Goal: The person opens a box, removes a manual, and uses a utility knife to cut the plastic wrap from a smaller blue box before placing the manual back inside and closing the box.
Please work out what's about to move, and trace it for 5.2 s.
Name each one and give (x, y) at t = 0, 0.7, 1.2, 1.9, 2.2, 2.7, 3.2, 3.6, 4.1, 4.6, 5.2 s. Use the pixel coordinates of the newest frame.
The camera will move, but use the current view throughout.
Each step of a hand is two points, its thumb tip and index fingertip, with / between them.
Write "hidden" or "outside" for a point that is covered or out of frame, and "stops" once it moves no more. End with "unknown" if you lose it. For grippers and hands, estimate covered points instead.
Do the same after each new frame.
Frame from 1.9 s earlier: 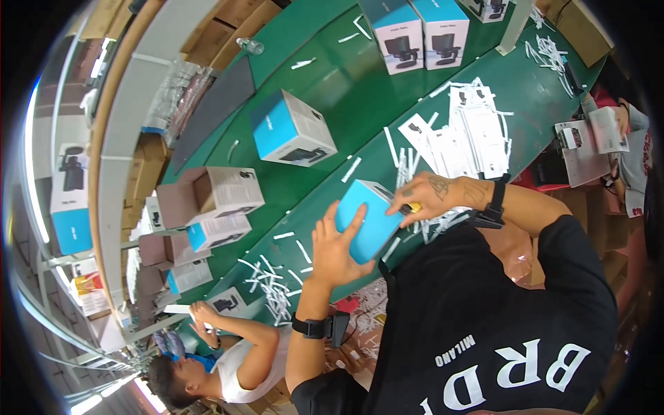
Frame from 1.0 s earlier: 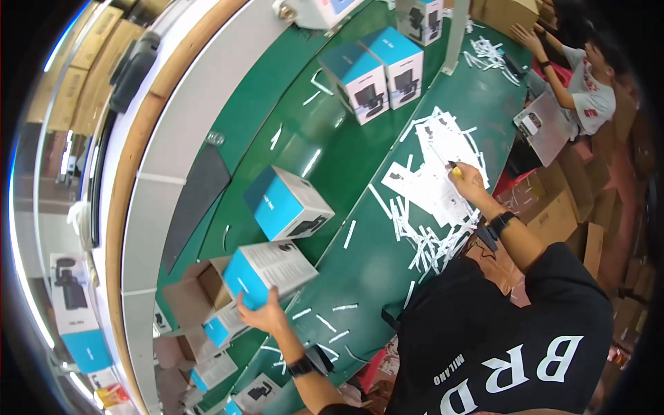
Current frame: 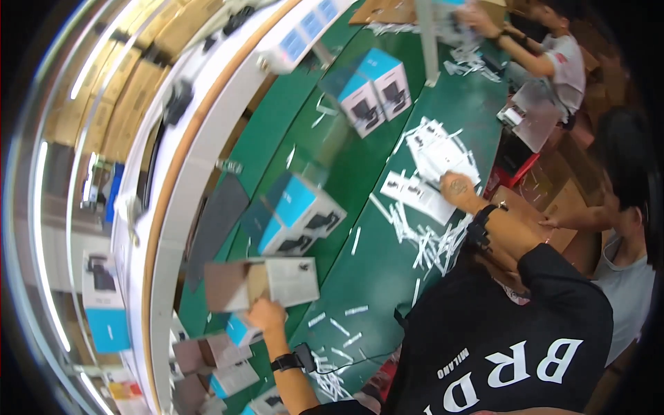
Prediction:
blue and white speaker box: (272, 283) (323, 306) (334, 306) (345, 302) (351, 299) (349, 297) (349, 296) (349, 295) (347, 304) (344, 310) (344, 311)
yellow utility knife: (438, 184) (349, 315) (376, 325) (391, 273) (388, 278) (392, 275) (383, 273) (414, 299) (350, 306) (346, 318) (335, 333)
white folded manual: (431, 187) (324, 303) (337, 323) hidden hidden hidden hidden hidden hidden hidden hidden
left hand: (275, 304)/(267, 305) (352, 336)/(326, 331) (360, 340)/(332, 332) (391, 312)/(360, 297) (398, 311)/(364, 296) (396, 308)/(363, 294) unknown
right hand: (443, 186)/(444, 184) (345, 309)/(316, 284) (379, 320)/(346, 308) (387, 284)/(385, 268) (394, 284)/(382, 274) (396, 280)/(391, 274) (387, 275)/(394, 271) (415, 312)/(419, 292) (356, 310)/(352, 302) (351, 323)/(350, 314) (334, 336)/(334, 329)

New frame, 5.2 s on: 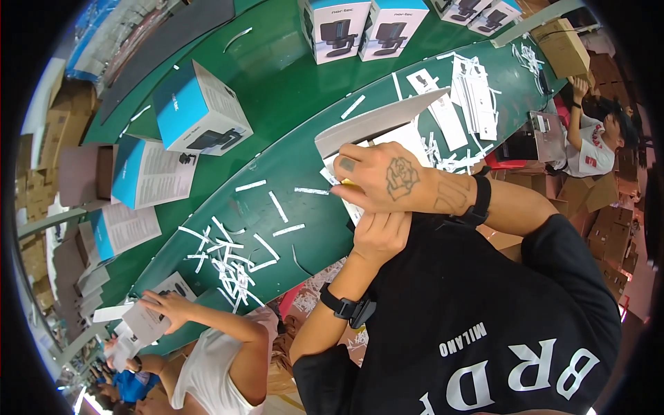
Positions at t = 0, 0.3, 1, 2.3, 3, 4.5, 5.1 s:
blue and white speaker box: (376, 156) (371, 166) (373, 170) (368, 201) (360, 208) (354, 217) (353, 224)
yellow utility knife: (343, 185) (471, 166) (458, 87) (436, 221) (415, 213) (430, 171) (423, 195)
left hand: (401, 207)/(401, 202) (394, 207)/(398, 196) (407, 210)/(402, 196) (393, 219)/(380, 192) (381, 228)/(380, 206) (392, 239)/(374, 222) (435, 263)/(420, 231)
right hand: (338, 190)/(346, 178) (464, 195)/(463, 169) (430, 96)/(419, 67) (436, 230)/(424, 234) (415, 230)/(409, 229) (411, 222)/(390, 169) (404, 224)/(389, 187)

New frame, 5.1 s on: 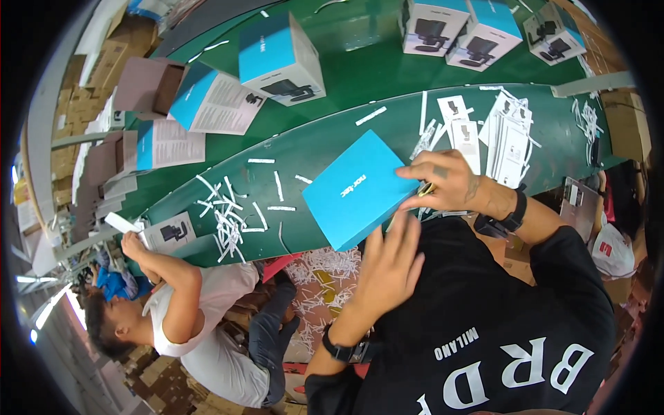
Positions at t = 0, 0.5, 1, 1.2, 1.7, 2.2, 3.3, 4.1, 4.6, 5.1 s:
blue and white speaker box: (361, 190) (356, 194) (356, 196) (356, 196) (352, 192) (346, 189) (392, 41) stops
yellow utility knife: (425, 189) (420, 204) (417, 208) (417, 214) hidden hidden (529, 173) (543, 181) (525, 166) (393, 231)
left hand: (422, 258)/(416, 222) (363, 241)/(336, 204) (356, 244)/(337, 209) (367, 244)/(346, 205) (386, 223)/(360, 174) (360, 233)/(348, 168) (431, 75)/(400, 41) (436, 159)/(419, 139) (440, 178)/(429, 157) (364, 265)/(362, 262)
right hand: (404, 210)/(399, 172) (402, 217)/(399, 188) (405, 217)/(398, 191) (401, 217)/(397, 195) (404, 209)/(400, 193) (412, 206)/(409, 190) (531, 171)/(531, 166) (540, 176)/(541, 168) (528, 164)/(531, 155) (396, 246)/(382, 223)

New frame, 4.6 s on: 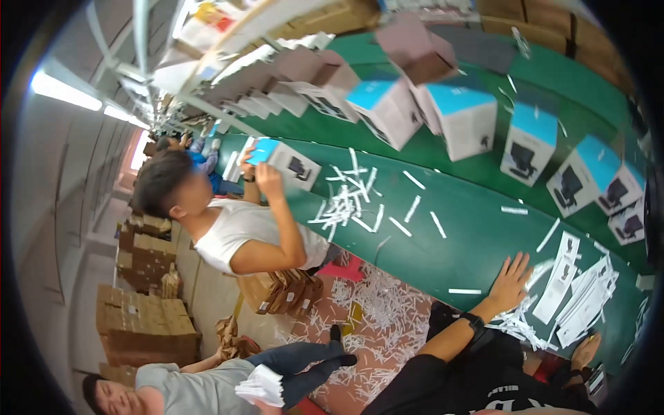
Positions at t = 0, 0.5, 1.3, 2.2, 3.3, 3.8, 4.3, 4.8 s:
yellow utility knife: (589, 338) (466, 303) (467, 264) (557, 334) (475, 253) (488, 258) (548, 243) (557, 269)
stack of white manuals: hidden hidden (437, 282) (557, 294) (458, 233) (460, 226) (453, 270) (469, 236)
left hand: (526, 293)/(531, 269) (423, 312)/(423, 310) (465, 318)/(467, 306) (536, 315)/(536, 287) (462, 264)/(445, 227) (444, 248)/(435, 226) (425, 274)/(429, 244) (449, 248)/(451, 237)
right hand: (592, 338)/(600, 332) (458, 315)/(464, 291) (449, 289)/(461, 272) (546, 328)/(563, 314) (467, 256)/(474, 250) (480, 225)/(476, 230) (544, 239)/(547, 240) (506, 351)/(510, 353)

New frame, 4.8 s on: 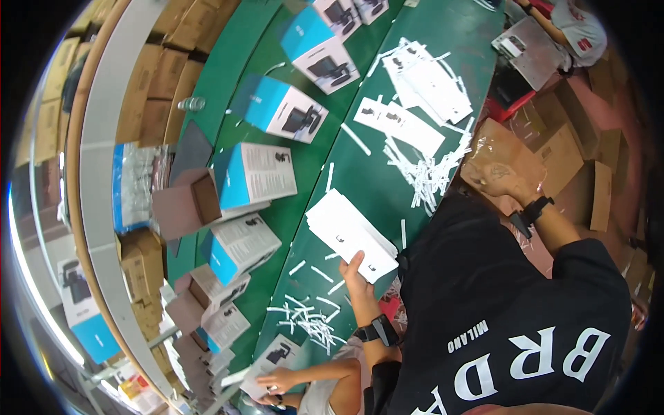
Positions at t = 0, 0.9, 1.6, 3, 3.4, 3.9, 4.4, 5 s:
blue and white speaker box: (192, 203) (192, 203) (193, 201) (267, 260) (308, 265) (323, 250) (318, 261) (319, 262)
yellow utility knife: (395, 130) (442, 112) hidden (355, 141) (333, 264) (367, 251) (398, 239) (352, 222)
stack of white manuals: (351, 234) (419, 118) (421, 111) stops
white folded manual: hidden hidden (442, 98) (339, 181) (305, 262) (325, 277) hidden hidden
left hand: (360, 254)/(353, 245) (421, 159)/(409, 157) (239, 204)/(225, 199) (325, 296)/(322, 296) (367, 295)/(365, 308) (348, 294)/(331, 297) (327, 298)/(307, 296) (379, 264)/(335, 238)
right hand: (472, 185)/(476, 179) (436, 121)/(438, 108) (443, 86)/(454, 88) (340, 180)/(317, 157) (323, 268)/(320, 256) (350, 286)/(344, 279) (359, 230)/(362, 215) (364, 236)/(343, 219)

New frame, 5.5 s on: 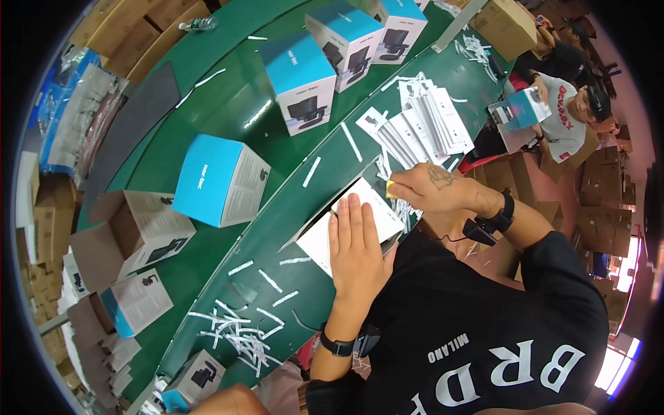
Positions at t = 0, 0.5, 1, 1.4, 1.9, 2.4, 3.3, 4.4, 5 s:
blue and white speaker box: (348, 226) (338, 233) (327, 238) (328, 245) (322, 253) (323, 252) (329, 233) (326, 259) (337, 230)
yellow utility knife: (389, 189) (385, 197) (408, 200) (429, 202) (320, 247) (316, 248) (297, 269) (371, 212) (391, 211)
left hand: (390, 246)/(366, 209) (382, 250)/(365, 224) (386, 251)/(362, 219) (386, 252)/(365, 224) (380, 271)/(370, 249) (378, 273)/(371, 252) (378, 272)/(371, 260) (364, 245)/(347, 229) (362, 235)/(354, 227)
right hand: (391, 191)/(404, 193) (378, 199)/(389, 201) (399, 198)/(414, 199) (421, 212)/(432, 207) (324, 249)/(335, 238) (322, 250)/(327, 241) (304, 277)/(297, 260) (366, 222)/(338, 210) (389, 226)/(387, 222)

